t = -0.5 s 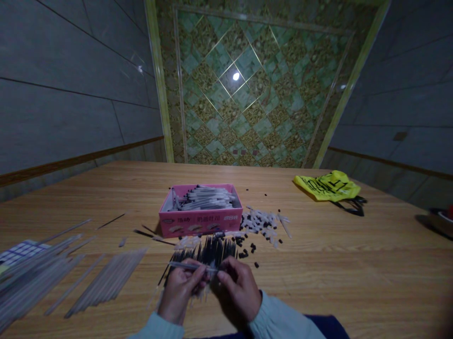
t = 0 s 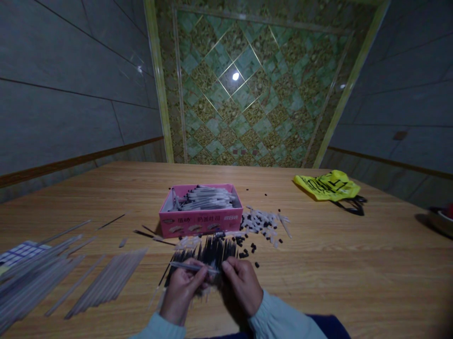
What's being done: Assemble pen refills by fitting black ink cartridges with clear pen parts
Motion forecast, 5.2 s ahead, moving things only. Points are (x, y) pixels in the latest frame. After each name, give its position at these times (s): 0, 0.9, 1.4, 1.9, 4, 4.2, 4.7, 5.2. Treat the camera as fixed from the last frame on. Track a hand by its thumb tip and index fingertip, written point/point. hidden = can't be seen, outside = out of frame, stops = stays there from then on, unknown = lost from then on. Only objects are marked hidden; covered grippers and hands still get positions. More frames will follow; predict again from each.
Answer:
clear pen barrel: (196, 268) (207, 257) (208, 260) (215, 260) (213, 251) (213, 250) (223, 231) hidden
bunch of clear pen barrels: (111, 280) (111, 280) (111, 280) (111, 280) (117, 280) (128, 276) (144, 276) (144, 277)
small clear pen cap: hidden (242, 237) (240, 237) (233, 248) hidden hidden hidden hidden
left hand: (208, 267)/(204, 270) (203, 263)/(208, 258) (202, 264)/(204, 263) unknown
right hand: (224, 260)/(224, 277) (244, 245)/(240, 247) (240, 238)/(239, 235) (234, 246)/(233, 244) (234, 243)/(240, 261) (234, 243)/(240, 260) (240, 235)/(238, 246) unknown

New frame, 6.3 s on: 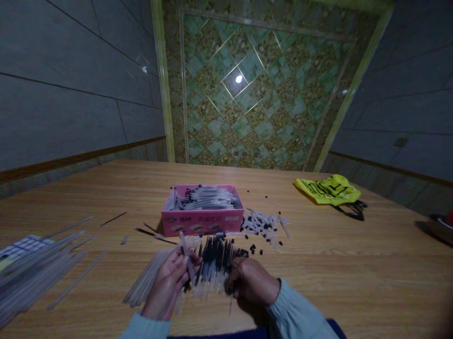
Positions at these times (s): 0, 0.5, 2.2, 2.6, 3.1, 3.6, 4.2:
black ink cartridge: hidden hidden (236, 275) (236, 275) (230, 273) (228, 251) (220, 265)
left hand: (192, 257)/(191, 251) (193, 260)/(190, 248) (198, 264)/(194, 254) (198, 265)/(194, 255) (196, 264)/(193, 256) (188, 261)/(189, 254) (192, 264)/(191, 256)
right hand: (237, 290)/(229, 294) (231, 292)/(228, 291) (286, 258)/(283, 254) (245, 249)/(243, 246) (231, 288)/(228, 286) (233, 258)/(228, 252) (228, 271)/(224, 270)

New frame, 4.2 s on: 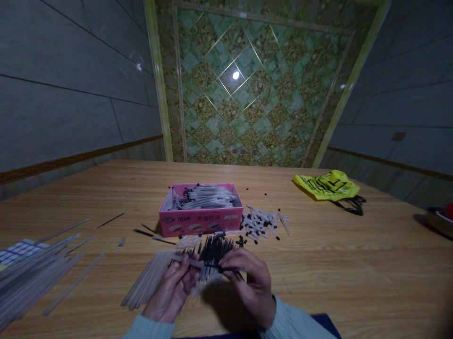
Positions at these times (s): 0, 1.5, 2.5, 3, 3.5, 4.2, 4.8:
black ink cartridge: (218, 267) (205, 263) (197, 264) (193, 261) (193, 263) hidden hidden
left hand: (191, 264)/(190, 257) (196, 262)/(192, 259) (197, 262)/(191, 259) (195, 262)/(190, 259) (197, 261)/(190, 259) (197, 261)/(190, 259) (203, 262)/(191, 260)
right hand: (227, 272)/(223, 271) (221, 265)/(218, 259) (222, 266)/(218, 259) (222, 258)/(221, 258) (220, 269)/(219, 264) (222, 270)/(218, 269) (219, 265)/(221, 267)

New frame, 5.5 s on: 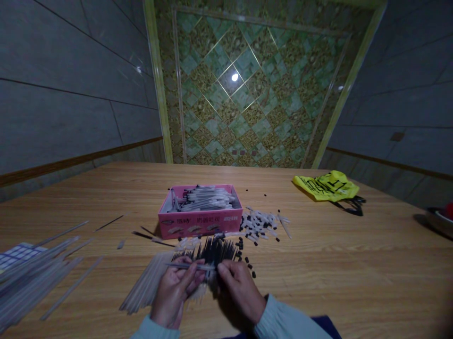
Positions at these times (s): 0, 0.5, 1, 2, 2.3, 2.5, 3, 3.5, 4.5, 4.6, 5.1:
clear pen barrel: (190, 266) (191, 267) (191, 267) (192, 267) (192, 265) (193, 266) (193, 267) (217, 261) (214, 269) stops
small clear pen cap: hidden hidden hidden hidden hidden hidden (249, 237) (233, 248) (230, 259) (230, 259) hidden
left hand: (202, 265)/(189, 262) (203, 265)/(190, 263) (203, 265)/(190, 262) (204, 265)/(192, 263) (202, 263)/(191, 261) (201, 263)/(191, 260) (198, 263)/(203, 257) (209, 271)/(211, 267) (208, 274)/(212, 281) (208, 274)/(212, 279) (202, 279)/(209, 274)
right hand: (217, 268)/(218, 283) (218, 266)/(220, 281) (216, 268)/(218, 282) (218, 268)/(219, 278) (240, 244)/(236, 241) (254, 240)/(247, 234) (252, 244)/(248, 244) (237, 243)/(237, 241) (227, 258)/(224, 260) (228, 257)/(225, 261) (226, 260)/(231, 269)

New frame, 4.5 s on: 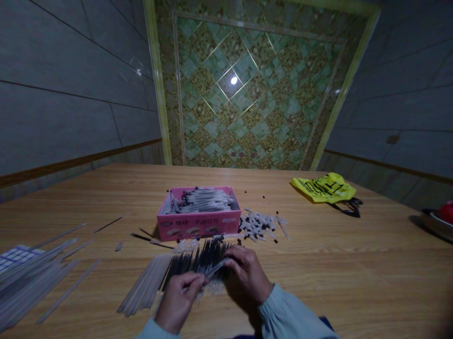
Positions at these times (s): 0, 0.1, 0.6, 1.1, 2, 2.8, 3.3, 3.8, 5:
clear pen barrel: (212, 271) (213, 271) (212, 274) (221, 244) hidden hidden hidden hidden hidden
clear pen barrel: hidden hidden hidden hidden hidden (170, 257) (180, 264) (182, 265) (187, 268)
black ink cartridge: hidden hidden hidden hidden hidden (226, 257) (238, 249) (225, 264) (199, 268)
bunch of clear pen barrels: (145, 285) (145, 285) (145, 285) (139, 291) (123, 288) stops
left hand: (206, 276)/(210, 283) (206, 276)/(210, 281) (200, 280)/(207, 276) (176, 262)/(175, 258) (160, 279)/(159, 274) (170, 266)/(171, 264) (184, 268)/(184, 261) (186, 269)/(186, 261) (194, 271)/(193, 266)
right hand: (226, 259)/(223, 262) (226, 259)/(223, 263) (224, 261)/(229, 270) (241, 240)/(242, 246) unknown

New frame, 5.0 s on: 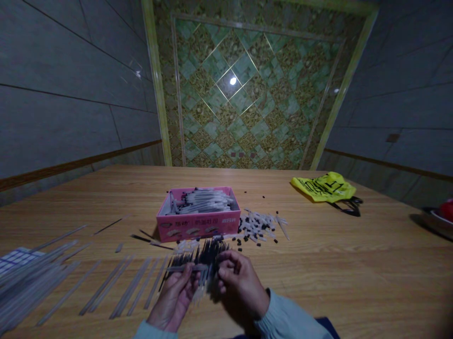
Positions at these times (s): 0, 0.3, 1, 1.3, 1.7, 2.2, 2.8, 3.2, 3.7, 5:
left hand: (194, 271)/(193, 267) (197, 270)/(196, 267) (198, 269)/(196, 268) (200, 269)/(196, 268) (202, 269)/(197, 269) (203, 270)/(200, 271) (203, 269)/(198, 270) (203, 270)/(199, 270) (203, 270)/(198, 269) (204, 271)/(201, 273)
right hand: (220, 268)/(221, 262) (218, 276)/(221, 269) (218, 274)/(220, 268) (218, 278)/(220, 270) (218, 280)/(218, 274) (219, 265)/(220, 286) (216, 273)/(219, 280) (217, 269)/(218, 287) unknown

